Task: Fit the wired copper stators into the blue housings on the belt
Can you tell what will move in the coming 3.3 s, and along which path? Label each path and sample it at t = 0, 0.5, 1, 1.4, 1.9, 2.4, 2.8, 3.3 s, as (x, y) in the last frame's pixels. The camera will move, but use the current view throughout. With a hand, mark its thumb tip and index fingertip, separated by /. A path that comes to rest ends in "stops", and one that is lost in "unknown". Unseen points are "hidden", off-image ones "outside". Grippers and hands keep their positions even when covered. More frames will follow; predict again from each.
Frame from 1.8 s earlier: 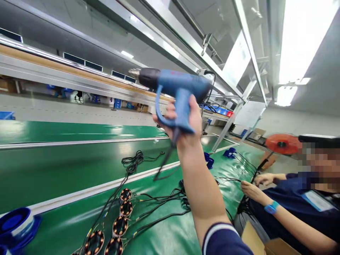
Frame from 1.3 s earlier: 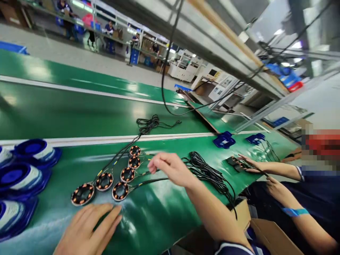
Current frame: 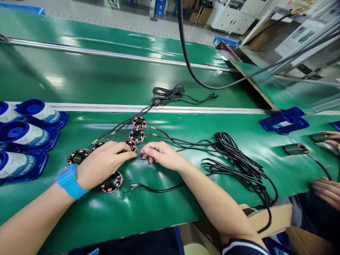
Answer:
wired copper stator: (129, 147) (126, 159) stops
wired copper stator: (137, 135) (137, 135) (139, 140) (135, 145) stops
wired copper stator: (139, 123) (139, 123) (139, 123) (141, 123) (141, 128) stops
wired copper stator: (78, 157) (78, 157) (78, 157) (78, 157) (78, 157) (78, 157) (82, 157) (78, 145)
left hand: (128, 157)/(136, 156) (137, 150)/(140, 144) (140, 147)/(146, 149) (139, 131)/(144, 127) (136, 130)/(147, 136) (97, 143)/(96, 137) (86, 165)/(87, 158) (72, 153)/(89, 145)
right hand: (143, 150)/(141, 155) (163, 131)/(159, 132) (153, 139)/(154, 143) (154, 124)/(151, 129) (155, 123)/(156, 127) (169, 114)/(165, 115) (91, 133)/(90, 136) (85, 131)/(85, 136)

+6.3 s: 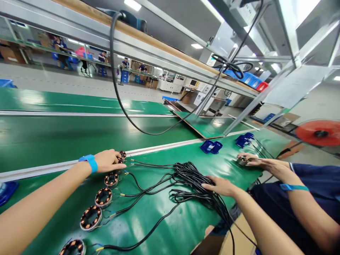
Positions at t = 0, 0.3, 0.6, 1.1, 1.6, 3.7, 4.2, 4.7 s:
wired copper stator: (117, 168) (117, 168) (117, 168) (117, 168) (117, 168) hidden (168, 165) (163, 169)
bundle of black cables: (195, 181) (190, 181) (190, 178) (188, 179) (213, 193) hidden (240, 212) (240, 212)
blue plastic housing: outside outside outside outside outside outside (39, 250) (114, 220)
left hand: (127, 165)/(115, 170) (110, 165)/(110, 162) (83, 199)/(85, 179) (86, 197)/(83, 176) (115, 242)/(115, 199) (102, 229)/(104, 200) unknown
right hand: (205, 181)/(207, 175) (200, 208)/(198, 172) (201, 191)/(197, 172) (201, 189)/(199, 176) (229, 209)/(227, 191) unknown

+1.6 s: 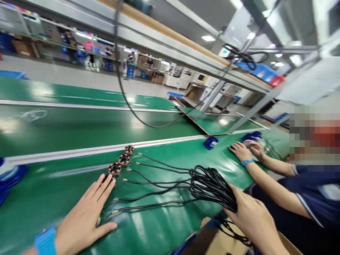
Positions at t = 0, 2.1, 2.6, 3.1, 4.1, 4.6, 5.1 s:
wired copper stator: (124, 160) hidden (169, 157) (163, 161) (156, 187) (164, 174) (164, 174)
wired copper stator: (129, 150) (129, 150) (129, 150) (129, 150) (129, 150) (129, 150) (169, 151)
bundle of black cables: (212, 186) hidden (238, 207) stops
blue plastic housing: outside outside (50, 221) (114, 203) (152, 191) (160, 180) (160, 180)
blue plastic housing: outside outside outside outside outside (66, 179) (111, 168)
left hand: (115, 223)/(115, 184) (103, 210)/(106, 185) unknown

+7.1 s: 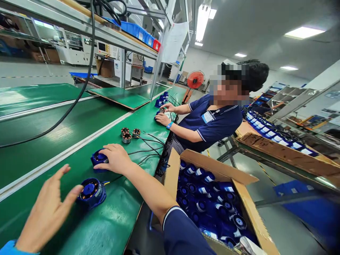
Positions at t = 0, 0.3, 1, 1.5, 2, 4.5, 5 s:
bundle of black cables: (164, 159) (165, 160) (182, 152) (164, 153) (163, 154) hidden hidden
blue plastic housing: (91, 194) (100, 186) (91, 162) (93, 164) (96, 154) hidden hidden
blue plastic housing: (99, 161) (106, 162) (106, 144) (107, 144) (106, 141) hidden hidden
left hand: (79, 186)/(68, 166) (117, 177)/(108, 153) (111, 157)/(107, 136) (109, 161)/(109, 140) (112, 164)/(109, 139) unknown
right hand: (93, 167)/(98, 155) (163, 171)/(164, 169) (193, 147)/(192, 142) (158, 147)/(160, 142) (151, 162)/(154, 159) unknown

